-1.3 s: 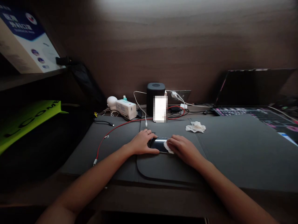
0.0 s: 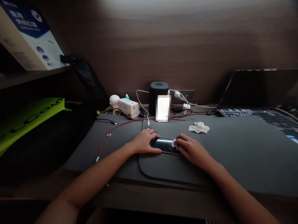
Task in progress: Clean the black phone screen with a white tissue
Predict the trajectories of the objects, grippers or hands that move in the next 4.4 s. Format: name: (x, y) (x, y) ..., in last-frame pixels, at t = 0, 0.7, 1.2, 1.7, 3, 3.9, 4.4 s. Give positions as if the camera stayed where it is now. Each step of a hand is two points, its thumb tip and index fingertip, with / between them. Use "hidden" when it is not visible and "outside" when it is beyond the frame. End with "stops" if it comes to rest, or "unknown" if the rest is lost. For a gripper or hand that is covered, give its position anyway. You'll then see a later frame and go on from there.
white tissue: (175, 144) (173, 145) (172, 142) (170, 144) (169, 144) (160, 144) (162, 141)
right hand: (176, 145)/(173, 147) (174, 145)/(173, 148) (173, 144)/(172, 147) (174, 145)/(173, 148) (171, 145)/(172, 150) (166, 151)/(159, 146) (161, 158)/(155, 145)

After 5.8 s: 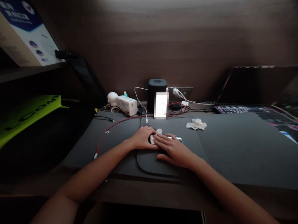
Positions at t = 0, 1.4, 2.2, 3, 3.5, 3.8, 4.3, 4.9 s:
white tissue: (156, 136) (176, 140) (176, 140) (172, 143) (177, 140) (177, 139) (166, 139) (168, 140)
right hand: (158, 156)/(152, 141) (176, 150)/(172, 148) (179, 153)/(173, 148) (178, 155)/(171, 148) (177, 150)/(172, 148) (177, 151)/(172, 148) (173, 156)/(165, 145) (168, 153)/(165, 146)

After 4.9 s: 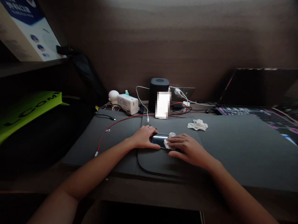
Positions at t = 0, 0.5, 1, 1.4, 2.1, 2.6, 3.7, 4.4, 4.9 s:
white tissue: (169, 140) (164, 137) (156, 136) (160, 134) (154, 135) (160, 133) (176, 143) stops
right hand: (169, 153)/(166, 146) (163, 152)/(158, 141) (151, 154)/(151, 141) (154, 148)/(153, 139) (153, 151)/(150, 141) (158, 148)/(154, 141) (178, 143)/(179, 148) (175, 142)/(176, 145) (177, 150)/(174, 143)

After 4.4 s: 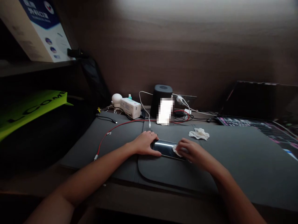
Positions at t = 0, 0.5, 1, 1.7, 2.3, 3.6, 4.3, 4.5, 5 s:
white tissue: (177, 150) (176, 149) (177, 150) (176, 149) (162, 148) (162, 146) (156, 140) (159, 145) (166, 146)
right hand: (175, 149)/(176, 153) (177, 158)/(174, 150) (179, 156)/(175, 152) (178, 155)/(175, 152) (166, 149)/(163, 151) (168, 147)/(161, 144) (155, 156)/(152, 144) (157, 156)/(155, 148) (169, 151)/(165, 151)

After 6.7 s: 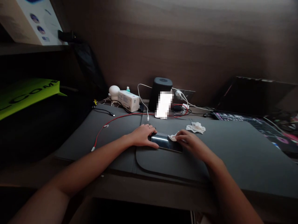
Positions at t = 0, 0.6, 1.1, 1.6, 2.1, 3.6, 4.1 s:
white tissue: (173, 138) (174, 142) (158, 138) (158, 142) (170, 141) (167, 141) (166, 137)
right hand: (177, 139)/(175, 143) (176, 142)/(173, 144) (161, 144)/(158, 140) (162, 143)/(160, 145) (174, 141)/(173, 143) (171, 141)/(169, 143) (168, 136)/(168, 138)

